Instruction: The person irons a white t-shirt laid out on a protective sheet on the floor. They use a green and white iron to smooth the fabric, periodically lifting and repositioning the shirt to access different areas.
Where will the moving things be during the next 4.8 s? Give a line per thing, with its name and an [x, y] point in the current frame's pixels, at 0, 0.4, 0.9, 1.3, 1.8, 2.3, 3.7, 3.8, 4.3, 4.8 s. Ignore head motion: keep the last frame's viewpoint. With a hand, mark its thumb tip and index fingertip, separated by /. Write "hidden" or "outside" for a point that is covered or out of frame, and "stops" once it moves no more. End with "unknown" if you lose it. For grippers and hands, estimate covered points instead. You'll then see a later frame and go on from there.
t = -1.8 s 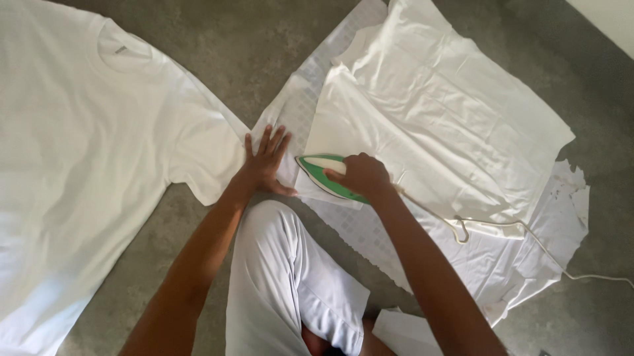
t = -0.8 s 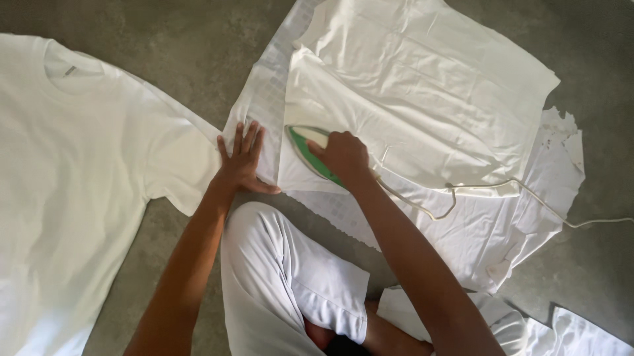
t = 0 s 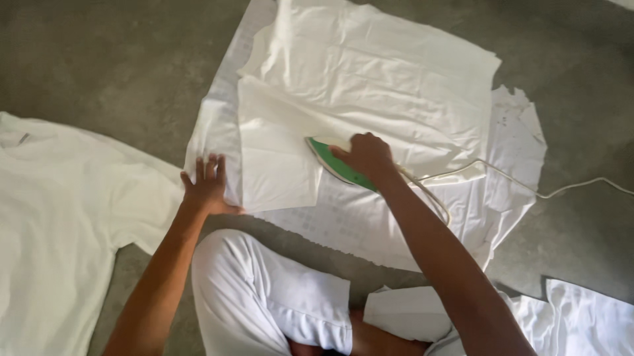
green and white iron: [347, 163] [423, 150] [339, 151] [363, 157] [325, 144] [269, 118] [442, 130] [434, 137] [438, 146] [465, 179]
left hand: [243, 215]/[222, 158] [321, 194]/[317, 158] [318, 212]/[317, 183] [312, 213]/[313, 185] [312, 220]/[305, 187] [276, 210]/[264, 166] [455, 193]/[463, 186] [456, 204]/[469, 200] [472, 245]/[481, 243] [327, 182]/[325, 158]
right hand: [326, 149]/[356, 152] [409, 147]/[427, 142] [323, 150]/[345, 144] [346, 146]/[372, 151] [307, 137]/[337, 136] [244, 113]/[276, 105] [434, 128]/[451, 121] [426, 140]/[435, 124] [426, 149]/[437, 140] [459, 187]/[475, 180]

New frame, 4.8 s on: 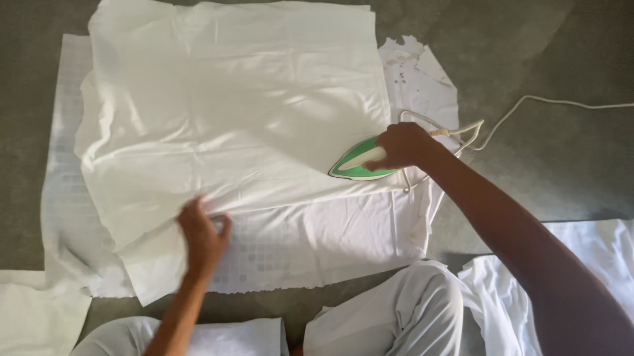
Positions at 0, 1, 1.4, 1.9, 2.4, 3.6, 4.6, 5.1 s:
green and white iron: [371, 158] [259, 183] [270, 185] [277, 185] [261, 189] [218, 166] [155, 177] [200, 150]
left hand: [224, 216]/[205, 194] [206, 228]/[178, 200] [207, 236]/[157, 198] [195, 246]/[117, 222] [196, 248]/[123, 219] [197, 252]/[123, 220] [187, 228]/[132, 212] [191, 229]/[137, 212]
right hand: [364, 171]/[384, 154] [237, 193]/[273, 176] [253, 199]/[283, 175] [253, 191]/[290, 172] [239, 203]/[270, 177] [191, 169]/[232, 151] [122, 185]/[165, 159] [170, 142]/[213, 138]

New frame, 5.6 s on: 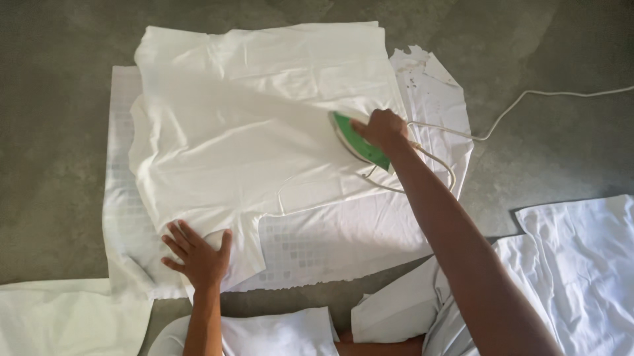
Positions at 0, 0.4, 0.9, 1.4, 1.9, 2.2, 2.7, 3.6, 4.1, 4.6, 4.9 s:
green and white iron: [364, 140] [359, 144] [289, 189] [361, 123] [307, 150] [266, 136] [235, 144] [231, 135] [251, 110] [314, 111] [330, 89]
right hand: [346, 124]/[376, 129] [342, 139]/[372, 136] [269, 205]/[291, 189] [344, 114]/[375, 113] [290, 159]/[307, 139] [240, 134]/[265, 121] [209, 146]/[241, 137] [210, 138]/[239, 125] [226, 99]/[256, 92] [294, 96]/[324, 98] [313, 74]/[341, 76]

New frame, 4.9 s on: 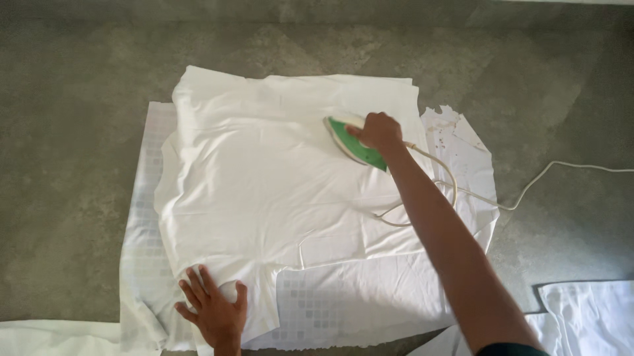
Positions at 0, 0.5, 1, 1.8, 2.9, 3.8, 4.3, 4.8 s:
green and white iron: [360, 141] [382, 164] [410, 189] [409, 168] [209, 205] [234, 162] [266, 155] [351, 148]
right hand: [345, 126]/[371, 129] [368, 152]/[395, 156] [396, 186]/[420, 187] [395, 154]/[422, 153] [181, 216]/[216, 189] [207, 150]/[238, 139] [242, 143]/[273, 139] [337, 129]/[365, 135]

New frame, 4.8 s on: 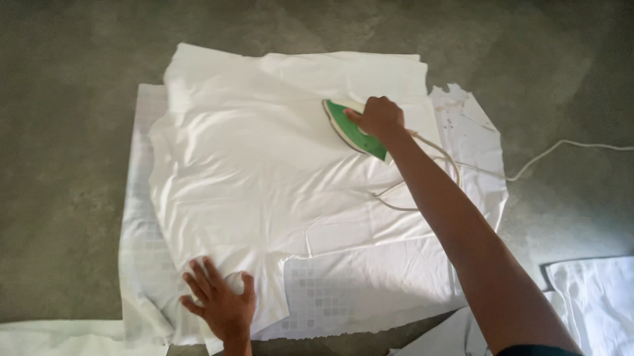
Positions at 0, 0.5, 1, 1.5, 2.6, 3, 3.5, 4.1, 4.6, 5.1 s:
green and white iron: [359, 130] [410, 150] [377, 168] [402, 164] [274, 220] [407, 186] [339, 231] [338, 235] [326, 237] [387, 178]
right hand: [344, 110]/[373, 115] [399, 136]/[424, 144] [363, 174]/[382, 160] [393, 174]/[404, 154] [252, 231]/[280, 225] [393, 175]/[420, 184] [321, 245]/[346, 227] [323, 254]/[347, 229] [310, 254]/[335, 229] [370, 169]/[399, 169]

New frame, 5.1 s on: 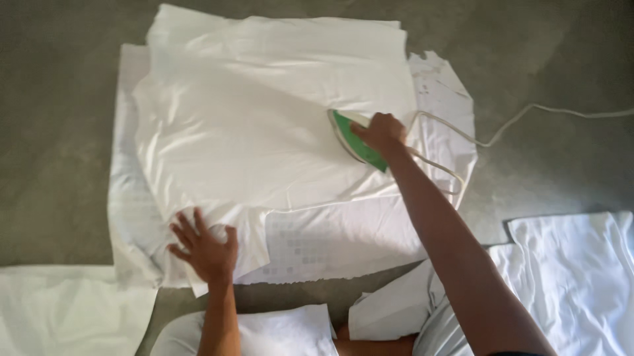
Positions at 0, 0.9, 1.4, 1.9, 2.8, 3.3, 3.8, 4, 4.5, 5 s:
green and white iron: [363, 138] [445, 179] [560, 182] [536, 181] [529, 182] stops
white t-shirt: [272, 119] [272, 119] [272, 119] [272, 119] [272, 119] [283, 121] [278, 105] [278, 100] [284, 229] [268, 137]
right hand: [344, 127]/[374, 130] [444, 165]/[451, 172] [554, 196]/[549, 191] [517, 198]/[521, 191] [412, 211]/[415, 202] [356, 187]/[355, 183] [363, 162]/[358, 146] [367, 159]/[356, 134] [360, 241]/[357, 246] [348, 72]/[355, 48]

